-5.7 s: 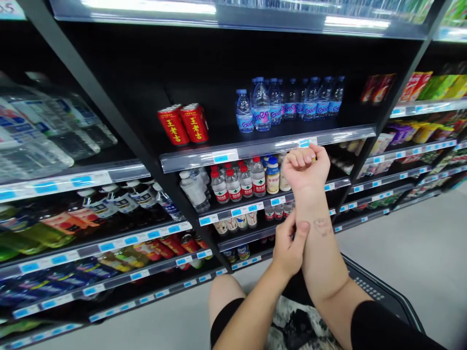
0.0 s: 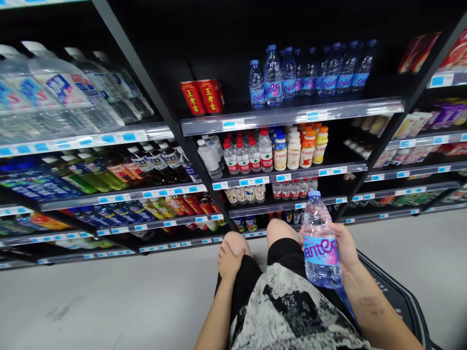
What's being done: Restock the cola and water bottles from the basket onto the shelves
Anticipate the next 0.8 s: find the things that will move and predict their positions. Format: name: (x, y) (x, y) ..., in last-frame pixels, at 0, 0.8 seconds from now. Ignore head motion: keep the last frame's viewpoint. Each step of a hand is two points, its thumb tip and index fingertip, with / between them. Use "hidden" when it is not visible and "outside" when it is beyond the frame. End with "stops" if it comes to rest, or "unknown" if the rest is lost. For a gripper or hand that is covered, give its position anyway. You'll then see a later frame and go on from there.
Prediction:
left hand: (242, 248)/(225, 242) (233, 251)/(216, 250)
right hand: (325, 223)/(306, 229) (320, 222)/(309, 217)

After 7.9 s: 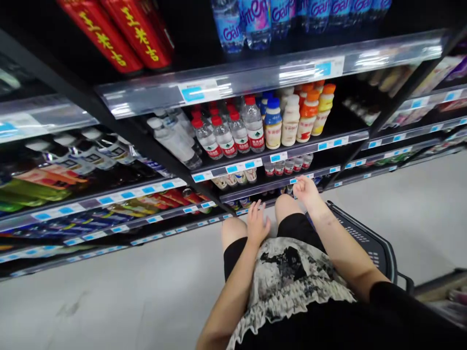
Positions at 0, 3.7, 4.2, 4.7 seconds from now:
left hand: (260, 219)/(259, 209) (239, 235)/(211, 236) (237, 231)/(211, 232) (234, 233)/(209, 236)

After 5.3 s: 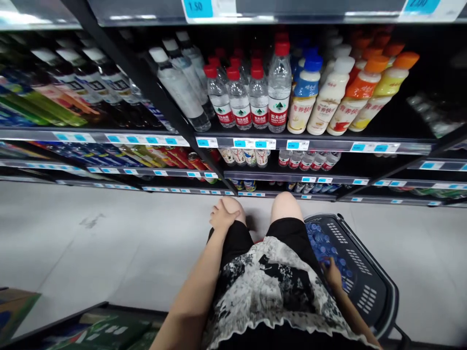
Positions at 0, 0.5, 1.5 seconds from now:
small Ganten water bottle with blue cap: hidden (345, 235) (301, 252)
left hand: (239, 211)/(219, 200) (233, 214)/(212, 205) (229, 218)/(209, 209)
right hand: (322, 263)/(325, 262) (351, 239)/(359, 238) (306, 235)/(307, 229)

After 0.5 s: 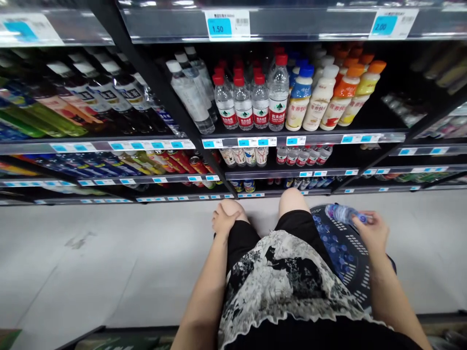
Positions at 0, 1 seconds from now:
small Ganten water bottle with blue cap: (344, 214) (311, 229)
right hand: (351, 216)/(357, 215) (314, 212)/(313, 209)

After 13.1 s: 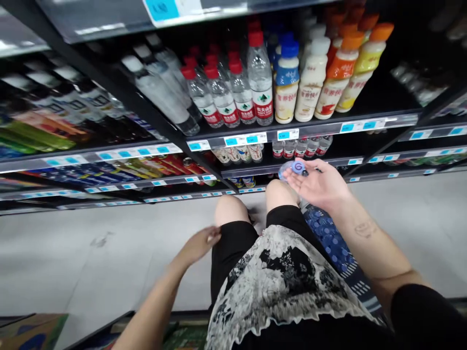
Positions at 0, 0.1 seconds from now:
small Ganten water bottle with blue cap: (291, 171) (265, 173)
right hand: (304, 164)/(299, 160) (282, 164)/(272, 159)

